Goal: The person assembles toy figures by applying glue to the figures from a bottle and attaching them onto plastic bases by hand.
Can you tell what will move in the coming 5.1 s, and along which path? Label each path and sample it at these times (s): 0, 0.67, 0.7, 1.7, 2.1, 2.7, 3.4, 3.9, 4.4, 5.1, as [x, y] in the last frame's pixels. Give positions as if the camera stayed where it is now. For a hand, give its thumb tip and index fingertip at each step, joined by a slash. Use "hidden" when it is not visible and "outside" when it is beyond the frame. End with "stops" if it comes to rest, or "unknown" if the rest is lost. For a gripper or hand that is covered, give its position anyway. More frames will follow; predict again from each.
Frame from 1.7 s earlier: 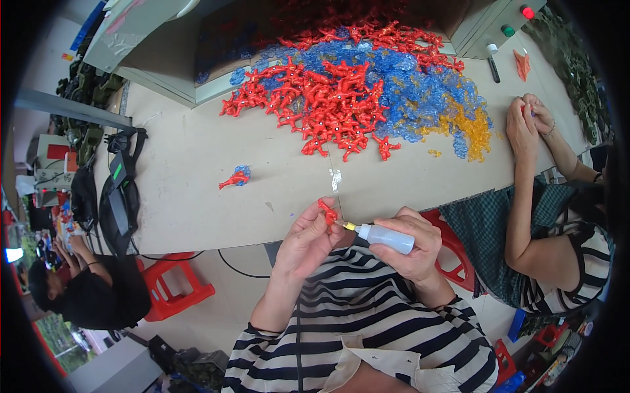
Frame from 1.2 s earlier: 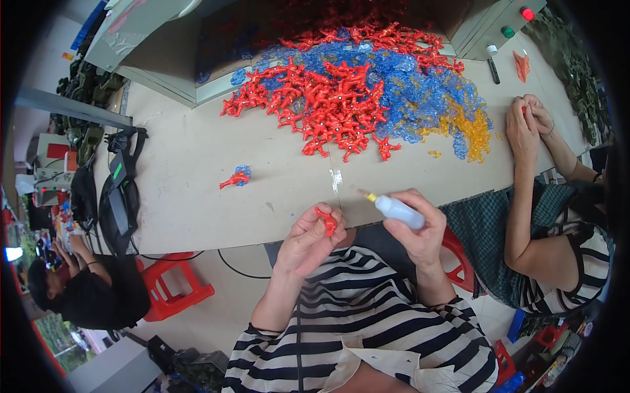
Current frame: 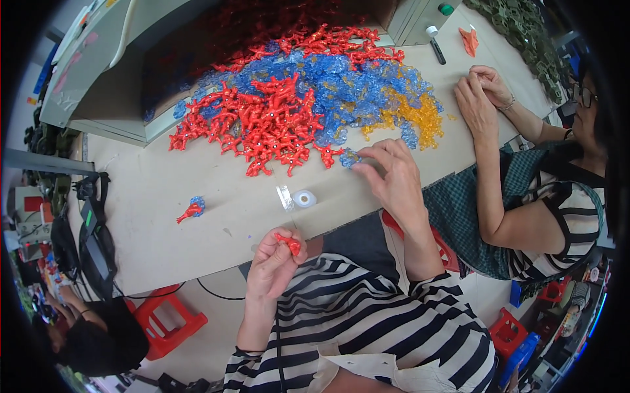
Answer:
red toy figure: [288, 243] [294, 243] [294, 243] [311, 241] [306, 245] [301, 257] [311, 259] [313, 260] [312, 269] [319, 265]
translucent blue plastic base: [348, 158] [348, 180] [348, 181] [325, 235] [337, 232] [337, 245] [329, 261] [327, 268] [327, 278] [333, 271]
left hand: [281, 247]/[288, 235] [288, 249]/[292, 234] [289, 250]/[293, 234] [308, 246]/[312, 231] [308, 254]/[307, 237] [306, 264]/[298, 251] [318, 264]/[310, 259] [322, 264]/[313, 261] [319, 269]/[313, 271] [321, 266]/[321, 265]
right hand: [366, 167]/[366, 152] [358, 195]/[354, 171] [357, 193]/[352, 170] [335, 246]/[326, 222] [339, 240]/[331, 215] [340, 250]/[332, 232] [334, 267]/[329, 252] [329, 269]/[332, 257] [330, 275]/[332, 265] [334, 269]/[334, 260]

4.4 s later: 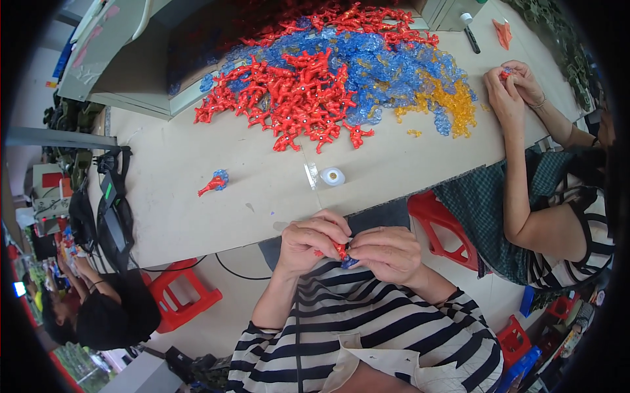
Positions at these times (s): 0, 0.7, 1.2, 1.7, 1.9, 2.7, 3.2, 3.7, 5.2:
glue bottle with yellow nozzle: [332, 177] [332, 177] [332, 177] [332, 177] [332, 177] [336, 176] [370, 194] [384, 233] [382, 236]
red toy figure: [336, 251] [343, 247] [341, 244] [322, 226] [266, 193] [256, 174] [249, 162] stops
translucent blue plastic base: [349, 261] [356, 255] [356, 250] [340, 227] [273, 186] [263, 181] [256, 177] stops
left hand: [341, 252]/[335, 253] [344, 249]/[344, 248] [341, 243]/[342, 242] [327, 231]/[326, 222] [269, 201]/[265, 184] [289, 151]/[281, 129] [315, 209]/[308, 184] [308, 219]/[321, 208] [316, 218]/[330, 198]
right hand: [353, 259]/[355, 248] [357, 252]/[359, 244] [356, 245]/[356, 237] [423, 158]/[438, 119] [409, 173]/[409, 150] [336, 184]/[338, 162] [362, 202]/[366, 179] [369, 240]/[378, 213] [370, 246]/[373, 218]

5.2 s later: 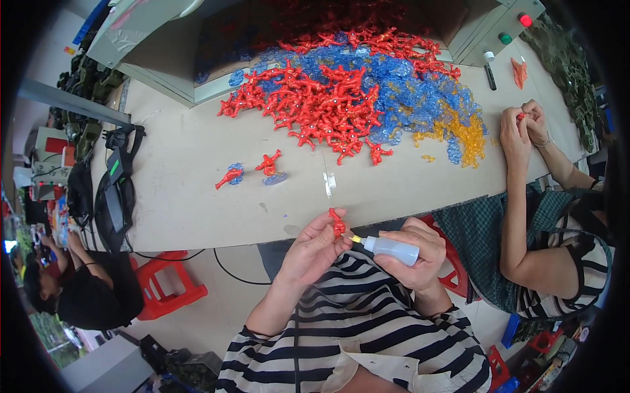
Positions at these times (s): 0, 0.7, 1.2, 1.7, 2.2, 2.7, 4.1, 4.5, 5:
glue bottle with yellow nozzle: [392, 250] [353, 187] stops
red toy figure: [338, 223] [330, 228] [339, 228] [319, 238] [261, 261] [311, 263] [348, 252] stops
translucent blue plastic base: hidden hidden hidden [401, 158] [408, 168] [376, 243] [367, 255] stops
left hand: [327, 226]/[342, 209] [323, 233]/[332, 218] [332, 231]/[343, 218] [313, 242]/[322, 228] [258, 274]/[256, 245] [307, 271]/[311, 251] [349, 258]/[344, 247] [348, 255]/[346, 250] [353, 253]/[352, 249]
right hand: [378, 258]/[384, 232] [353, 198]/[357, 177] [405, 148]/[409, 134] [403, 167]/[409, 147] [401, 174]/[409, 154] [372, 253]/[362, 221] [369, 256]/[367, 245] stops

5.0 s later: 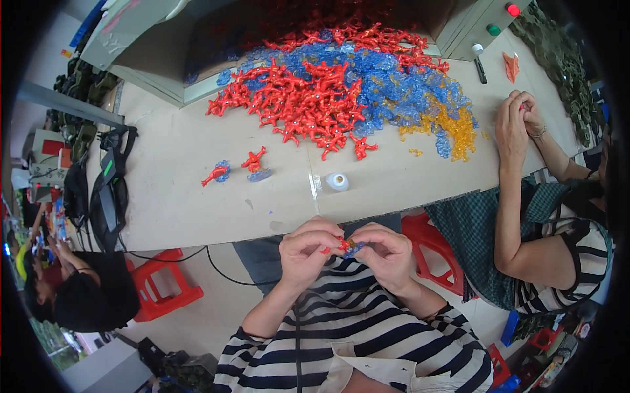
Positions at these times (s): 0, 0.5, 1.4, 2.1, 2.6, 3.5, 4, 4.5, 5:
red toy figure: [254, 160] [254, 160] [254, 160] [254, 160] [254, 160] [254, 160] [202, 138] [194, 143] [194, 143]
red toy figure: [337, 247] [336, 247] [333, 258] [338, 255] [328, 260] [284, 201] [237, 182] [196, 164] [196, 164]
translucent blue plastic base: [352, 250] [350, 259] [345, 270] [352, 264] [342, 271] [284, 189] hidden hidden hidden
left hand: [339, 248]/[337, 243] [342, 255]/[334, 247] [338, 263]/[328, 257] [346, 263]/[341, 254] [339, 272]/[331, 259] [282, 204]/[284, 192] [214, 157]/[210, 145] [300, 155]/[289, 128] [286, 153]/[276, 137]
right hand: [352, 250]/[353, 238] [351, 258]/[356, 246] [347, 268]/[352, 259] [352, 258]/[354, 251] [346, 267]/[347, 259] [359, 225]/[362, 209] [345, 202]/[354, 173] [336, 193]/[341, 172] [339, 194]/[342, 173]

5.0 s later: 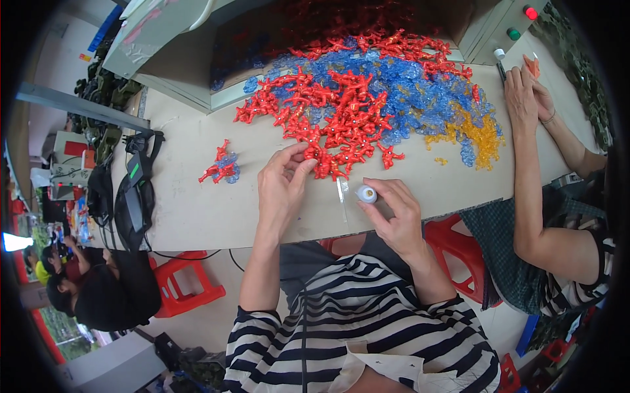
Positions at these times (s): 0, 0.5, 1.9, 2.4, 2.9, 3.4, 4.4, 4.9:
glue bottle with yellow nozzle: [367, 194] [384, 205] [387, 250] [383, 251] [372, 192] [366, 191] stops
red toy figure: [313, 153] [317, 213] [331, 239] [335, 241] [336, 241] [344, 240] [361, 239] [357, 238]
left hand: [314, 162]/[304, 146] [302, 209]/[318, 200] [317, 235]/[341, 212] [323, 239]/[345, 212] [329, 243]/[344, 212] [335, 242]/[352, 226] [352, 240]/[367, 228] [352, 240]/[364, 228]
right hand: [367, 204]/[369, 183] [374, 214]/[381, 189] [373, 257]/[382, 230] [371, 257]/[379, 234] [371, 202]/[374, 181] [444, 164]/[449, 151] [396, 239]/[383, 220] [384, 248]/[381, 234]

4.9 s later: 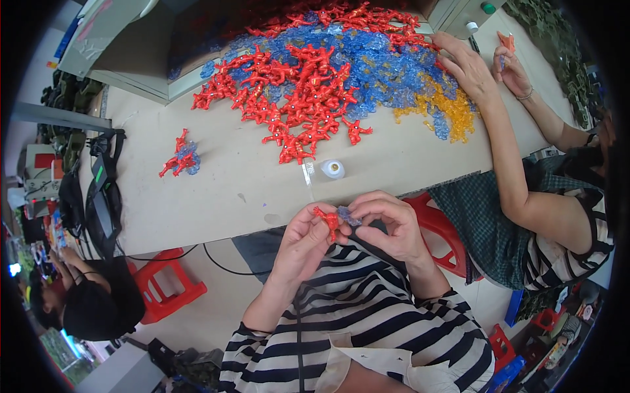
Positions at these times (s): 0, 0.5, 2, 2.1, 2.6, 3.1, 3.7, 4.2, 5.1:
glue bottle with yellow nozzle: [333, 169] [333, 169] [333, 169] [333, 169] [333, 169] [333, 169] [333, 169] [333, 169] [346, 169]
red toy figure: [328, 220] [328, 223] [333, 241] [333, 241] [339, 243] [325, 245] [324, 240] [287, 211] [193, 172]
translucent blue plastic base: [348, 216] [356, 223] [350, 248] [350, 248] [354, 251] [343, 251] [338, 249] [302, 209] [203, 172]
left hand: [322, 223]/[334, 210] [325, 229]/[331, 213] [341, 243]/[339, 237] [340, 244]/[338, 238] [341, 248]/[342, 240] [334, 247]/[334, 241] [332, 242]/[332, 237] [286, 215]/[287, 202] [283, 176]/[266, 159]
right hand: [358, 229]/[354, 215] [354, 241]/[355, 207] [352, 249]/[355, 236] [351, 250]/[354, 236] [353, 252]/[358, 239] [344, 254]/[349, 242] [341, 250]/[346, 236] [351, 221]/[355, 201] [343, 178]/[344, 158]

